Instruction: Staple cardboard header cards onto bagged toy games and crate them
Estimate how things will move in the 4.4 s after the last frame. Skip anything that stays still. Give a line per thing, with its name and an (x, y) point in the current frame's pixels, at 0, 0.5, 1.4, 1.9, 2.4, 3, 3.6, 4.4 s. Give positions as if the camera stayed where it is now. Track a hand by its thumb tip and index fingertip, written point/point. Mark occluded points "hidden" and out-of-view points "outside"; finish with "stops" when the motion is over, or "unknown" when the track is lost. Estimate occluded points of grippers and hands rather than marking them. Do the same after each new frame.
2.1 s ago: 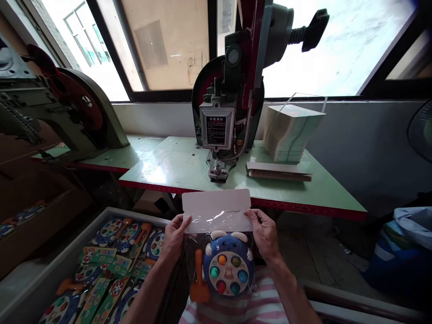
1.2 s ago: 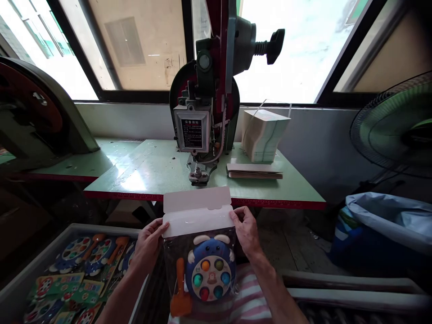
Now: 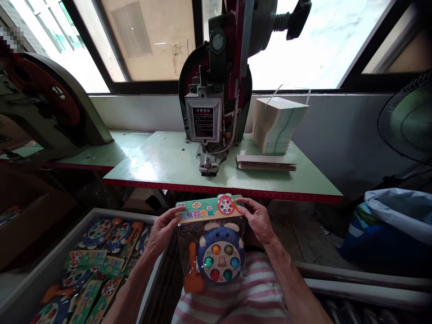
bagged blue toy game with orange hammer: (216, 257) (216, 257) (220, 202) (223, 194) (223, 193) (207, 190) (212, 189) (192, 194)
printed cardboard header card with white back: (209, 209) (210, 209) (221, 172) (225, 158) (224, 156) (206, 155) (205, 156) (183, 158)
left hand: (182, 215)/(185, 209) (182, 216)/(186, 209) (197, 171)/(191, 172) (202, 155)/(195, 155) (201, 153)/(194, 154) (183, 154)/(175, 155) (195, 158)/(197, 164) (174, 164)/(174, 168)
right hand: (237, 206)/(235, 201) (238, 206)/(237, 202) (249, 171)/(255, 173) (249, 156)/(257, 159) (248, 154)/(256, 157) (229, 151)/(236, 153) (229, 148)/(237, 152) (210, 166)/(209, 172)

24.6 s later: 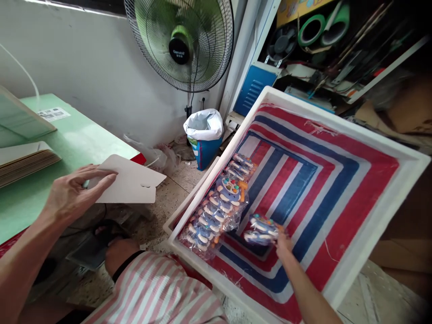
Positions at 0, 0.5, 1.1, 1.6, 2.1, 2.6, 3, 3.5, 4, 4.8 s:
cardboard header card with white back: (128, 181) (125, 182) (109, 189) (31, 279) hidden hidden hidden outside outside hidden
bagged blue toy game with orange hammer: hidden (254, 168) (261, 165) (120, 299) outside outside hidden outside outside outside
left hand: (114, 178)/(115, 176) (111, 180)/(116, 176) (89, 195)/(99, 186) outside/(20, 279) outside outside outside unknown

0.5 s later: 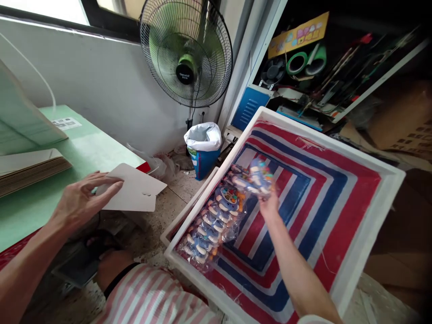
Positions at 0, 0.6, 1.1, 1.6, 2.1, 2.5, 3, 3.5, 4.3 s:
cardboard header card with white back: (131, 189) (119, 195) (36, 284) hidden hidden hidden outside hidden hidden
bagged blue toy game with orange hammer: (252, 179) (259, 176) (128, 303) outside outside hidden hidden hidden hidden
left hand: (119, 187)/(123, 183) (101, 200)/(109, 192) outside/(23, 285) outside outside outside unknown
right hand: (269, 187)/(267, 185) (267, 175)/(263, 176) (134, 250)/(134, 265) outside outside unknown

